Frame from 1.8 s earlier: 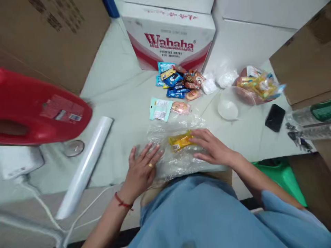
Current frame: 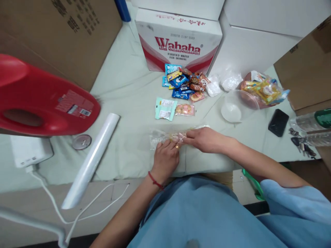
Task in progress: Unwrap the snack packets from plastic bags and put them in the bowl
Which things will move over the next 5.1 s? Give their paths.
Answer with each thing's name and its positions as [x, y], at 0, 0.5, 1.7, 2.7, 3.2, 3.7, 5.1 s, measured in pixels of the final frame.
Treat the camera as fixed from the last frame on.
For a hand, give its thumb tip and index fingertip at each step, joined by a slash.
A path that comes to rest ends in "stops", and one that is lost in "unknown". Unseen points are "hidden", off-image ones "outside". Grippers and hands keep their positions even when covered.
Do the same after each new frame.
yellow snack packet: [179, 138] [181, 138] [177, 134] [236, 102] [261, 88] [267, 84] [267, 84]
clear plastic wrap sheet: [176, 138] [175, 139] [177, 132] [235, 103] [260, 91] [267, 89] hidden
right hand: [190, 142]/[183, 144] [189, 146]/[178, 148] [183, 128]/[183, 129] unknown

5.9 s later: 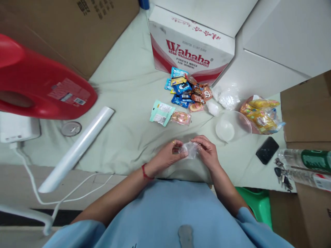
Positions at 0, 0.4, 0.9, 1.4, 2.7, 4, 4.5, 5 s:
clear plastic wrap sheet: [190, 149] [184, 148] [184, 146] [174, 142] [183, 155] hidden hidden [180, 149]
pink bowl of yellow snacks: [260, 116] [260, 116] [260, 116] [260, 116] [260, 116] [284, 114] [287, 99] [287, 93]
left hand: [187, 150]/[184, 148] [179, 145]/[175, 145] [177, 150]/[177, 139] [158, 134]/[158, 139] [163, 137]/[162, 146] unknown
right hand: [195, 144]/[191, 141] [190, 147]/[190, 142] [196, 143]/[195, 143] [222, 140]/[224, 134] [242, 146]/[239, 142] [268, 123]/[269, 123] [270, 106]/[271, 106] [300, 110]/[304, 108]

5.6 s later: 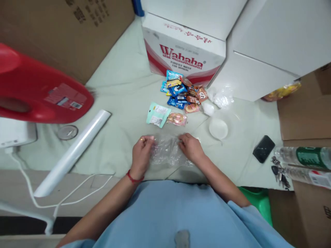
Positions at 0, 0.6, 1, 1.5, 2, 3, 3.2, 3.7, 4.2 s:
clear plastic wrap sheet: [168, 150] [171, 140] [177, 146] [185, 145] [196, 150] [208, 145] [208, 145] [228, 150] [205, 146]
clear plastic bowl: [221, 127] [221, 127] [221, 127] [221, 127] [221, 127] [227, 129] [242, 120] [242, 116] [242, 116]
left hand: [155, 136]/[155, 141] [150, 124]/[154, 132] [172, 131]/[167, 136] [161, 130]/[161, 129] [187, 136]/[186, 138] [179, 145]/[182, 145] [183, 143]/[186, 140] [197, 144]/[197, 145] [184, 142]/[185, 138]
right hand: [180, 143]/[178, 139] [194, 150]/[186, 149] [196, 157]/[188, 157] [202, 166]/[196, 166] [212, 168]/[205, 167] [236, 145]/[232, 139] [245, 137]/[243, 129] [201, 149]/[200, 139] [172, 160]/[169, 148]

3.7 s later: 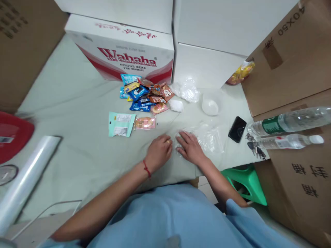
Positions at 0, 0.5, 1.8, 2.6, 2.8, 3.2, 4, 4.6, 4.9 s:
clear plastic wrap sheet: [203, 140] [179, 143] [156, 157] [156, 157] [156, 157] [156, 157] [158, 147] [159, 142] [157, 143]
brown snack packet: [164, 92] [164, 92] [166, 90] [160, 150] [163, 149] [160, 153] [161, 151] stops
left hand: [171, 144]/[173, 144] [156, 146]/[158, 141] [148, 156]/[143, 140] [148, 156]/[143, 140] [146, 154]/[139, 138] [135, 159]/[138, 144] [132, 166]/[136, 146] [114, 154]/[113, 148] [154, 162]/[164, 152]
right hand: [178, 147]/[175, 137] [150, 167]/[144, 155] [166, 90]/[166, 87] [157, 155]/[153, 143] [163, 156]/[153, 145] [164, 165]/[158, 149] [177, 142]/[178, 146] [175, 129]/[176, 128] [162, 130]/[163, 122]

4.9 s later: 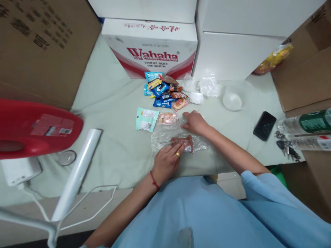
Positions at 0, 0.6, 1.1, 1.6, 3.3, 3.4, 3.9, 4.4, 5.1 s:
clear plastic wrap sheet: [178, 138] [178, 146] [180, 146] [186, 143] [229, 100] stops
brown snack packet: [183, 144] [180, 146] [179, 146] [184, 143] [231, 98] stops
left hand: [176, 156]/[185, 147] [146, 144]/[152, 140] [165, 149]/[163, 142] [183, 154]/[188, 144] [150, 164]/[153, 158] [150, 164]/[153, 158] [150, 165]/[154, 160] [148, 156]/[154, 155] [154, 155]/[159, 155]
right hand: [182, 125]/[182, 117] [187, 152]/[175, 151] [185, 159]/[175, 147] [190, 150]/[183, 147] [231, 92]/[228, 94] [231, 93]/[230, 95] [190, 87]/[192, 85] [209, 94]/[208, 93] [194, 86]/[193, 86]

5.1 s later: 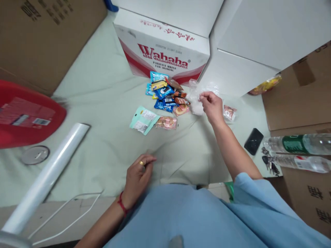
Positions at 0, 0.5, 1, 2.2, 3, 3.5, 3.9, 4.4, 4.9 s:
clear plastic wrap sheet: [195, 98] [184, 139] [182, 145] [161, 139] [161, 145] [157, 149] [161, 154] [160, 156] [172, 154]
left hand: [152, 161]/[157, 161] [183, 150]/[179, 140] [173, 143]/[177, 142] [122, 150]/[113, 147] [155, 151]/[149, 153] [152, 167]/[142, 159] [145, 156]/[145, 160] [109, 173]/[109, 167] [155, 149]/[157, 136]
right hand: [201, 96]/[200, 96] [193, 142]/[194, 141] [191, 145]/[192, 143] [190, 148]/[189, 147] [182, 165]/[178, 165] [166, 146]/[167, 137] [174, 143]/[175, 143] [186, 148]/[187, 148] [198, 153]/[198, 155]

